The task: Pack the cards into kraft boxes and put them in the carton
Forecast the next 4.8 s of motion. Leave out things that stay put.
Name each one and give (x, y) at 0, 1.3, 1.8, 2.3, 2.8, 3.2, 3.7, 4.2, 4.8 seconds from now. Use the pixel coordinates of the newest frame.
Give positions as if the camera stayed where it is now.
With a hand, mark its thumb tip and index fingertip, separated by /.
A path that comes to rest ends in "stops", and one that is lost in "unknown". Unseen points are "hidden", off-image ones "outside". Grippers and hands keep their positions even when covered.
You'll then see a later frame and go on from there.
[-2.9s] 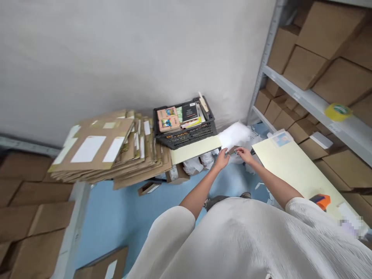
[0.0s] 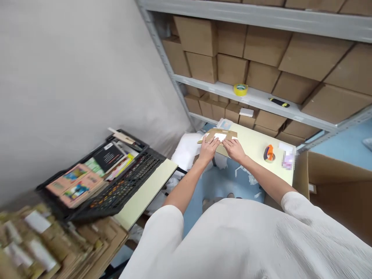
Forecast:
small kraft box with white labels: (220, 136) (241, 143) (240, 145) (240, 146) (240, 149) (240, 148) (239, 149) (242, 138) (245, 132)
left hand: (215, 146)/(222, 143) (235, 144)/(239, 143) (237, 152)/(240, 149) (237, 152)/(239, 149) (234, 147)/(237, 146) (231, 145)/(235, 144) (231, 139)/(232, 138) (232, 127)/(231, 122) (234, 122)/(236, 123)
right hand: (225, 147)/(221, 142) (246, 146)/(245, 144) (246, 142)/(246, 136) (247, 143)/(250, 138) (246, 150)/(252, 148) (246, 150)/(251, 150) (249, 145)/(251, 146) (255, 136)/(258, 136) (258, 132)/(259, 130)

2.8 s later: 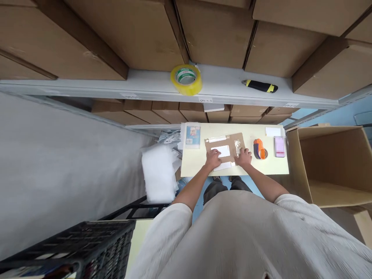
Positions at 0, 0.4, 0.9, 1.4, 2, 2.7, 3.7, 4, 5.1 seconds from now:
small kraft box with white labels: (225, 151) (224, 151) (224, 152) (223, 140) (226, 139) (228, 144) (228, 146) (231, 149) (224, 149)
left hand: (219, 160)/(221, 154) (215, 159)/(219, 153) (212, 150)/(212, 146) (206, 137)/(202, 129) (209, 139)/(210, 137) (215, 150)/(216, 147) (217, 140)/(214, 134) (221, 142)/(217, 136) (227, 159)/(230, 152)
right hand: (235, 156)/(240, 149) (235, 157)/(240, 152) (236, 149)/(238, 146) (241, 139)/(244, 135) (247, 141)/(245, 132) (241, 148)/(242, 135) (241, 146)/(242, 141) (243, 147)/(244, 143) (236, 148)/(237, 144)

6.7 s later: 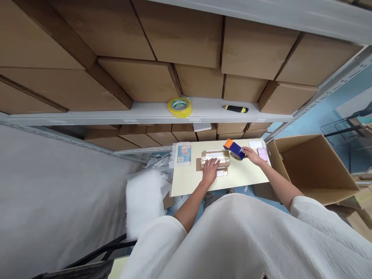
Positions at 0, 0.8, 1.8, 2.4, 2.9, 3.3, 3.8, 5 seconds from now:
orange and blue tape dispenser: (235, 150) (226, 152) (223, 155) (214, 156) (214, 156) (213, 156) (213, 155) (233, 154)
left hand: (214, 168)/(220, 161) (213, 167)/(219, 161) (212, 156)/(207, 151) (200, 156)/(192, 152) (193, 159)/(184, 158) (196, 161)/(189, 159) unknown
right hand: (240, 150)/(239, 152) (228, 160)/(230, 154) (227, 161)/(228, 156) (226, 160)/(222, 155) (227, 158)/(223, 154) (227, 158)/(221, 153) (227, 158)/(222, 153) (243, 157)/(239, 152)

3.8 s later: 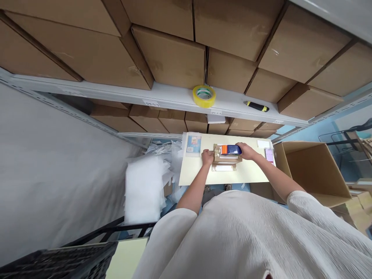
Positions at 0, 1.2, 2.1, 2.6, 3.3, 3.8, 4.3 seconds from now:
orange and blue tape dispenser: (230, 150) (247, 151) (257, 153) (248, 152) (246, 151) (246, 155) (260, 155)
right hand: (240, 154)/(235, 148) (255, 155)/(251, 150) (266, 156)/(260, 152) (254, 158)/(248, 150) (245, 156)/(245, 149) (248, 159)/(246, 151) (258, 154)/(259, 156)

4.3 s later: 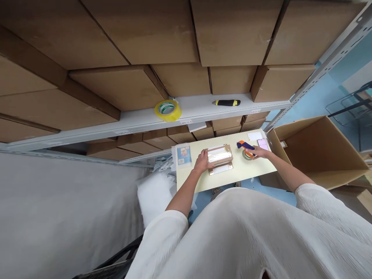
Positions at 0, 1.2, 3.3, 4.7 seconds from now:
small kraft box with white labels: (219, 157) (219, 157) (215, 149) (216, 153)
left hand: (215, 166)/(209, 149) (212, 155)/(201, 149) unknown
right hand: (246, 149)/(248, 150) (236, 150)/(237, 147) (232, 145)/(231, 143) (226, 162)/(220, 143)

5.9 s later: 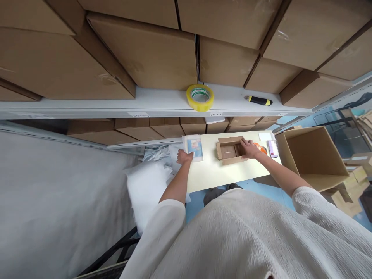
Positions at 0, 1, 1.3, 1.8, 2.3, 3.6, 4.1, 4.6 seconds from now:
blue card pack in bubble wrap: (194, 148) (195, 144) (217, 137) (238, 146) (238, 151) (238, 151) (238, 151) hidden
left hand: (192, 152)/(184, 150) (189, 151)/(183, 147) (205, 145)/(200, 140) (228, 145)/(228, 142) (217, 142)/(218, 137) (228, 157)/(223, 151) (227, 154)/(219, 146) (225, 152)/(216, 145)
right hand: (242, 158)/(238, 139) (242, 158)/(239, 140) (242, 158)/(240, 138) (244, 157)/(246, 135) (245, 155)/(244, 138) (248, 148)/(244, 140) (249, 148)/(248, 142) (246, 147)/(246, 145)

